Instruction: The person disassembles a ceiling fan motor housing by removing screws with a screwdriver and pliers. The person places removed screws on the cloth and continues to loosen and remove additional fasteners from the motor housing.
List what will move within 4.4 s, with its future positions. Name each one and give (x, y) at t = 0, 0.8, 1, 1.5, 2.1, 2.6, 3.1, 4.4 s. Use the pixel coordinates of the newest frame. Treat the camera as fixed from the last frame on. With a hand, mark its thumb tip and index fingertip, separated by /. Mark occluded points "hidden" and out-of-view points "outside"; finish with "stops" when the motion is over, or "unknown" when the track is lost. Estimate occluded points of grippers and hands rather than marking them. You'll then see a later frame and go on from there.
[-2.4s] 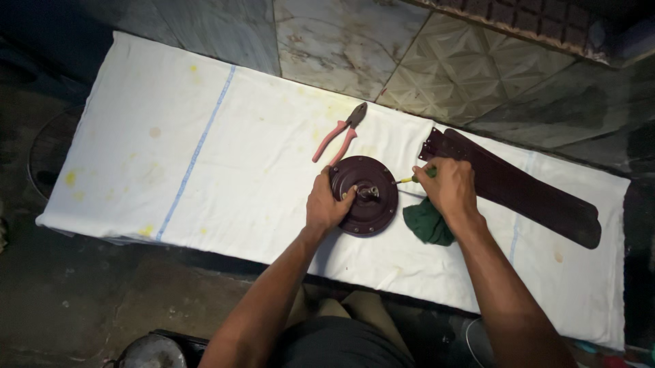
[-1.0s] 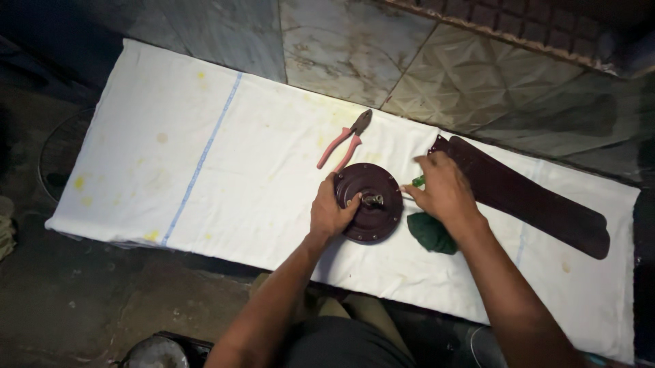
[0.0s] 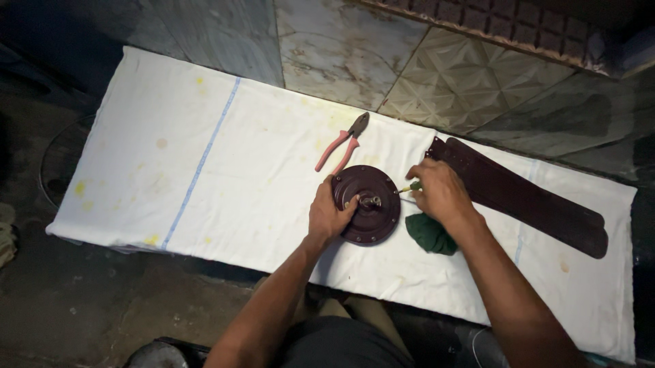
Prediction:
left hand: (356, 198)/(330, 174) (355, 197)/(329, 174) (356, 197)/(329, 174) (355, 198)/(329, 174) (345, 196)/(331, 178) (353, 210)/(331, 177) stops
right hand: (410, 192)/(408, 178) (409, 185)/(423, 187) (402, 190)/(414, 171) (418, 194)/(419, 182) (425, 206)/(432, 199) (399, 185)/(404, 186) (404, 186)/(405, 177) (397, 190)/(404, 188)

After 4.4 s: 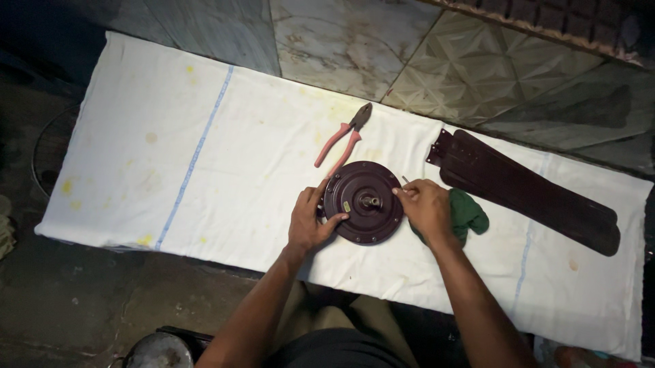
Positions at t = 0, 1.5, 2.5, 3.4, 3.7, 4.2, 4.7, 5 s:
right hand: (397, 192)/(405, 189) (390, 175)/(398, 175) (393, 176)/(390, 174) (396, 178)/(394, 166) (402, 182)/(388, 173) (391, 178)/(388, 170) (398, 183)/(392, 177) (391, 179)/(395, 174)

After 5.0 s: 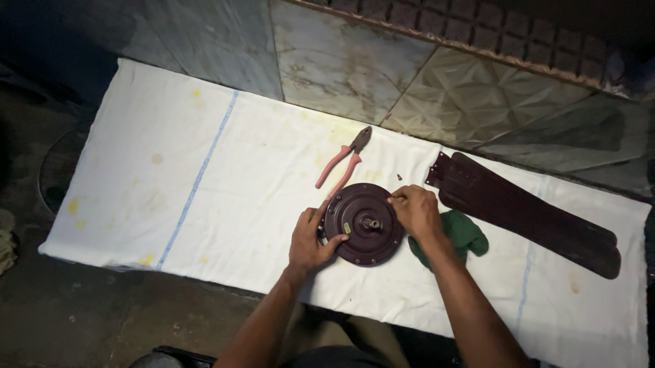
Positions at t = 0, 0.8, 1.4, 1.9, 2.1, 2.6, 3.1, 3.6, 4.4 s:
right hand: (389, 199)/(393, 194) (390, 192)/(389, 184) (392, 206)/(398, 204) (397, 207)/(400, 204) (404, 207)/(398, 200) (394, 208)/(400, 206) (399, 209)/(392, 205) (394, 212)/(392, 203) (400, 216)/(400, 210)

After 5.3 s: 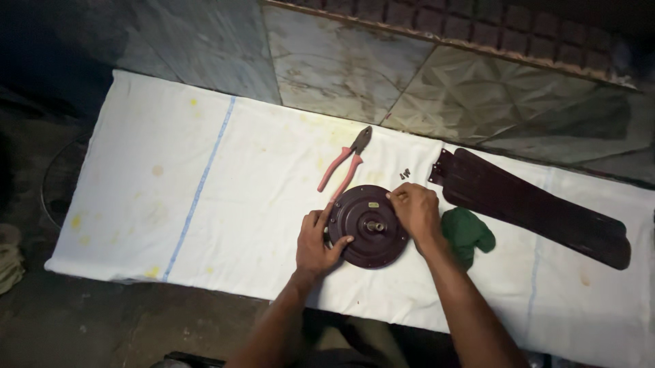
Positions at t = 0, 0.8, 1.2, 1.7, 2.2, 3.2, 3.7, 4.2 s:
right hand: (389, 194)/(394, 194) (391, 196)/(398, 196) (392, 197)/(391, 194) (394, 204)/(384, 192) (387, 199)/(390, 192) (388, 197)/(387, 188) (407, 216)/(412, 208) (404, 209)/(404, 199)

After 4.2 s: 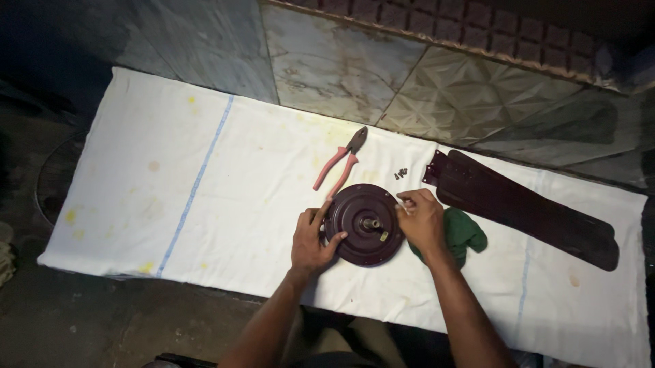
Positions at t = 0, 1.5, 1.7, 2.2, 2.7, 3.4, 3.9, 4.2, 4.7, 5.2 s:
right hand: (399, 207)/(400, 197) (393, 199)/(397, 191) (394, 201)/(386, 196) (393, 203)/(389, 190) (402, 187)/(404, 183) (379, 193)/(381, 190) (393, 195)/(381, 185) (382, 199)/(373, 189) (385, 193)/(389, 185) (403, 182)/(399, 174)

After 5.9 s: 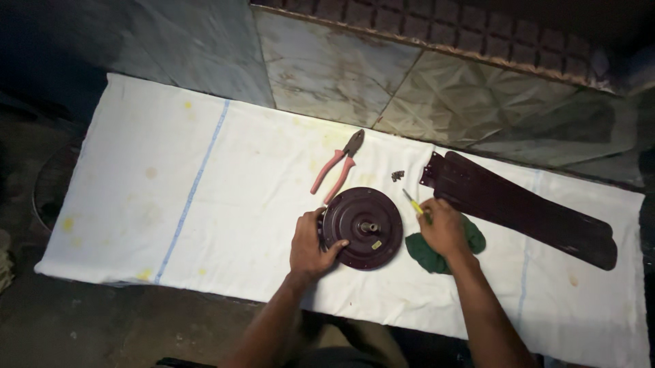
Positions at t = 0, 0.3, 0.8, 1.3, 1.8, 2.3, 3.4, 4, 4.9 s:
yellow and green screwdriver: (420, 209) (412, 202) (410, 200) (410, 202) (403, 205) (403, 204) (399, 188) (397, 196) hidden
left hand: (349, 240)/(323, 207) (350, 240)/(324, 202) (360, 256)/(324, 202) (362, 256)/(325, 202) (361, 257)/(328, 204) (361, 256)/(328, 202) (368, 218)/(330, 192) (373, 214)/(342, 191) (373, 215)/(342, 192)
right hand: (419, 214)/(423, 207) (409, 207)/(410, 197) (416, 208)/(410, 197) (416, 209)/(408, 199) (404, 204)/(414, 203) (412, 213)/(418, 209) (388, 176)/(396, 178) (428, 158)/(420, 182) (412, 159)/(401, 182)

